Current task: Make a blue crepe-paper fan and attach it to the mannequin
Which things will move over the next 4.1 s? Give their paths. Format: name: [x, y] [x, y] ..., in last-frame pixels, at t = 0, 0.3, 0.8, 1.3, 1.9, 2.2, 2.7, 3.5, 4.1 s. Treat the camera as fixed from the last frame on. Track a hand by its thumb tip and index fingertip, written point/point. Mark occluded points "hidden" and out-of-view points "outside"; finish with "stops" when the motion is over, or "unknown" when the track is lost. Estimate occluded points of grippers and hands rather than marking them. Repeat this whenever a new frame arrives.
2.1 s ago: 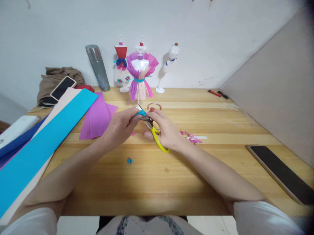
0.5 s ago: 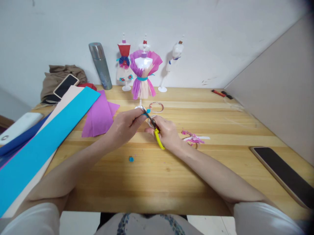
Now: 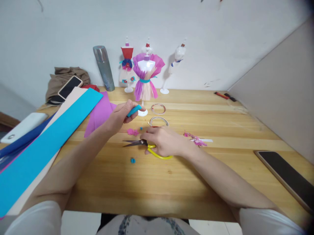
red and yellow handled scissors: [146, 143] [146, 151] stops
pleated blue crepe-paper fan: [134, 110] [142, 112] [144, 120] [144, 122] [145, 127] [145, 133] [148, 136] [146, 136] [144, 136]
left hand: [137, 103]/[143, 113] [143, 111]/[140, 121] [146, 123]/[149, 103] [148, 130]/[148, 113] [150, 133]/[145, 133] [149, 138]/[145, 137] [147, 138]/[146, 133] [150, 141]/[145, 138] [149, 139]/[146, 137]
right hand: [143, 150]/[143, 140] [153, 153]/[145, 151] [151, 124]/[149, 115] [146, 124]/[148, 121] [149, 128]/[147, 126] [146, 136]/[145, 130] [146, 139]/[146, 136] [147, 138]/[147, 136] [147, 138]/[147, 139]

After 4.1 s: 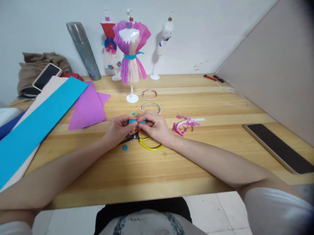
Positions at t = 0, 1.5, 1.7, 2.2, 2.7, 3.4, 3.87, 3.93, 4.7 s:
pleated blue crepe-paper fan: [135, 121] [139, 121] [138, 120] [137, 121] [138, 120] [134, 116] [132, 113] [133, 114] [136, 117]
left hand: [140, 124]/[138, 123] [136, 124]/[139, 119] [136, 122]/[138, 121] [135, 121]/[137, 122] [136, 122]/[137, 125] [132, 117]/[132, 121] [130, 114]/[130, 120] [131, 115]/[131, 120] [134, 118]/[134, 120]
right hand: [139, 123]/[138, 125] [139, 122]/[138, 122] [138, 123]/[137, 117] [140, 121]/[135, 122] [140, 119]/[135, 118] [146, 110]/[143, 110] [147, 114]/[144, 115] [146, 114]/[142, 113] [139, 125]/[141, 129]

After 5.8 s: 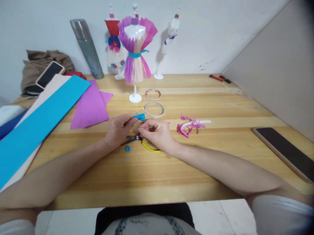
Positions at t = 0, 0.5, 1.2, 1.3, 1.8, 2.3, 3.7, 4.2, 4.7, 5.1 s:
left hand: [137, 118]/[137, 121] [139, 122]/[141, 120] [137, 121]/[140, 119] [137, 121]/[141, 120] [136, 117]/[138, 121] [138, 122]/[141, 119] [138, 121]/[140, 118] [137, 119]/[140, 123] [139, 121]/[140, 127] [138, 119]/[137, 126]
right hand: [136, 129]/[140, 132] [141, 119]/[143, 126] [134, 129]/[138, 130] [133, 129]/[138, 130] [134, 132]/[141, 130] [143, 116]/[148, 123] [144, 120]/[145, 115] [142, 122]/[145, 123] [145, 122]/[147, 128] [142, 127]/[145, 132]

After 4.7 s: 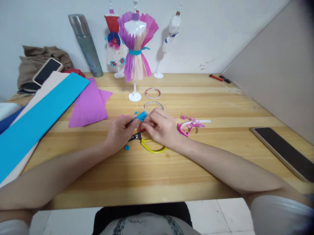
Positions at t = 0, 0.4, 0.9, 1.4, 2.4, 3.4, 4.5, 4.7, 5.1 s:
pleated blue crepe-paper fan: [141, 116] [140, 117] [142, 116] [142, 118] [142, 116] [142, 120] [144, 125] [146, 128] [149, 131]
left hand: [138, 120]/[139, 126] [137, 118]/[136, 125] [139, 119]/[139, 126] [139, 122]/[142, 126] [140, 121]/[140, 127] [137, 120]/[141, 116] [139, 122]/[142, 122] [141, 125]/[143, 125] [143, 130]/[147, 130]
right hand: [144, 121]/[147, 127] [141, 126]/[145, 131] [149, 120]/[143, 122] [148, 123]/[139, 125] [146, 121]/[143, 124] [142, 119]/[149, 122] [148, 120]/[150, 123] stops

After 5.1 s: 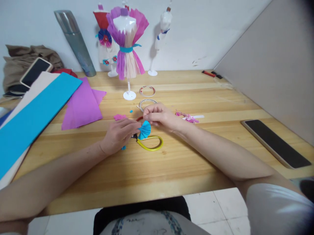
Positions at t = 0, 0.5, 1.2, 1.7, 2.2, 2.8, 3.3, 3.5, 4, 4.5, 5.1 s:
pleated blue crepe-paper fan: [144, 130] [144, 129] [143, 124] stops
left hand: [138, 129]/[143, 128] [138, 128]/[142, 126] [137, 126]/[140, 123] [137, 126]/[141, 123] [137, 125]/[138, 122] [135, 124]/[137, 121] [134, 123]/[136, 121] [137, 125]/[138, 122] [137, 125]/[139, 124] [135, 123]/[136, 122] [135, 124]/[138, 122]
right hand: [143, 119]/[147, 122] [141, 118]/[142, 121] [141, 116]/[139, 111] [145, 118]/[139, 111] [144, 114]/[141, 109] [143, 117]/[144, 117] [141, 118]/[146, 119] [139, 116]/[147, 119] [138, 113]/[145, 118] [139, 118]/[145, 121] [139, 111]/[148, 119]

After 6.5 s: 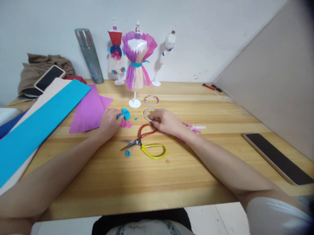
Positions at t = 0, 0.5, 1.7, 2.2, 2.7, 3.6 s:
white tape roll: [152, 114] [150, 111] [144, 114] [146, 118] [146, 117] [149, 117]
left hand: [122, 116]/[122, 119] [119, 114]/[122, 109] [132, 117]/[131, 123] [141, 122]/[133, 126] [139, 124]/[134, 128] [140, 125]/[138, 132]
right hand: [154, 122]/[152, 125] [154, 115]/[153, 118] [149, 120]/[149, 125] [151, 117]/[151, 120] [154, 121]/[147, 121] [159, 121]/[154, 121]

